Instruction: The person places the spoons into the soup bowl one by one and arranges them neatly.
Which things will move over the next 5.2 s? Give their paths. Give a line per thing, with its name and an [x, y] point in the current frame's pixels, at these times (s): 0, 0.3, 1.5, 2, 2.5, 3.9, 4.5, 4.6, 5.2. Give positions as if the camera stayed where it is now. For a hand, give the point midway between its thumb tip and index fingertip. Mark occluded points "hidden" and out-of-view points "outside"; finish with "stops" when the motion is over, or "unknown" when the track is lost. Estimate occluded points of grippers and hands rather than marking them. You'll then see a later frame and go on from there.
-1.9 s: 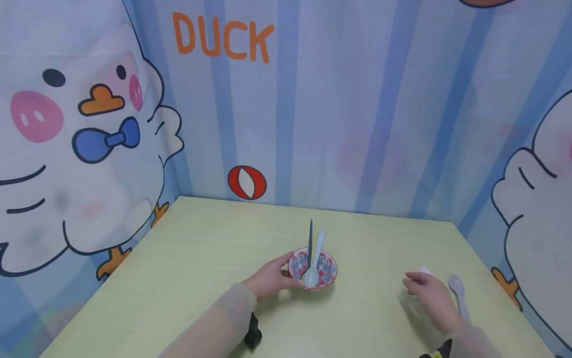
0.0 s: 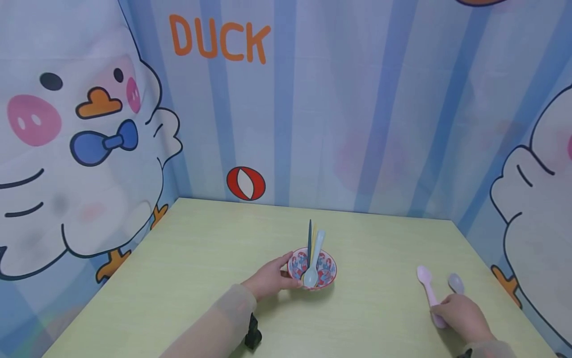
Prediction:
pink plastic spoon: [431, 294] [429, 295] [424, 282] [423, 279] [422, 275] [402, 270] [394, 262] [391, 261] [378, 253]
right hand: [424, 303] [423, 305] [424, 285] [425, 277] [426, 267] [402, 252] [393, 245] [390, 243] [378, 236]

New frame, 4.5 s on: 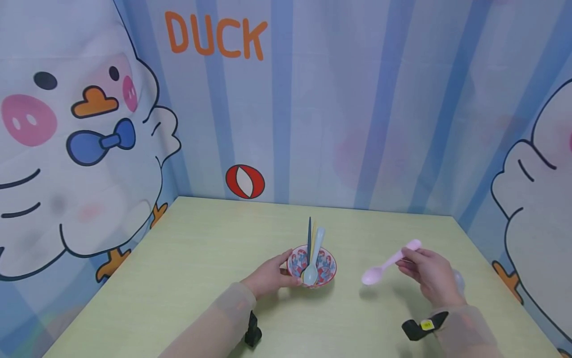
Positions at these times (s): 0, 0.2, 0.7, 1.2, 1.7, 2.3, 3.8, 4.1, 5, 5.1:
pink plastic spoon: [391, 261] [388, 260] [375, 251] [361, 247] [350, 246] [336, 249] [324, 256] [322, 256] stops
right hand: [393, 242] [390, 240] [378, 233] [365, 229] [353, 229] [340, 231] [327, 237] [326, 237] stops

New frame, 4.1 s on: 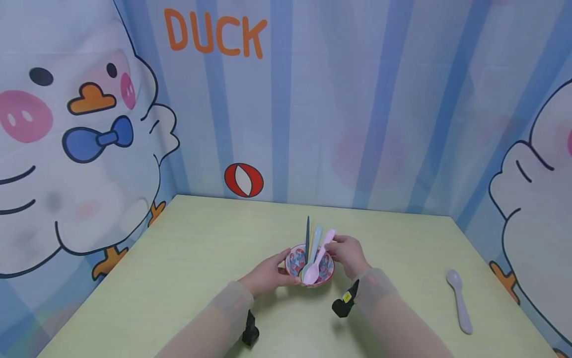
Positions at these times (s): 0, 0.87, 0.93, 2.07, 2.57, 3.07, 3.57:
right hand: [324, 236] [320, 237] [320, 237] [351, 245] [376, 254] [402, 263] [425, 276]

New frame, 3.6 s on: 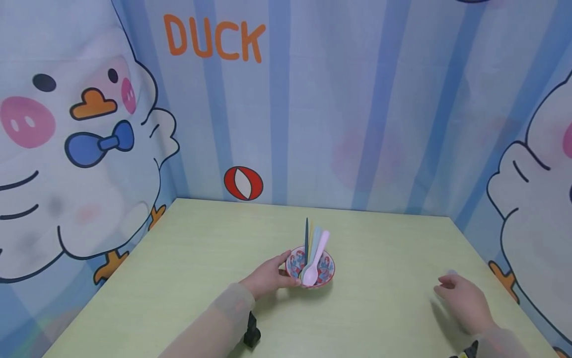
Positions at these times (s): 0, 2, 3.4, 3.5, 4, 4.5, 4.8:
lavender-gray plastic spoon: [452, 272] [449, 294] [400, 268] [397, 264] [390, 254] [379, 249] [369, 246]
right hand: [425, 276] [438, 298] [395, 255] [393, 252] [386, 242] [376, 235] [369, 232]

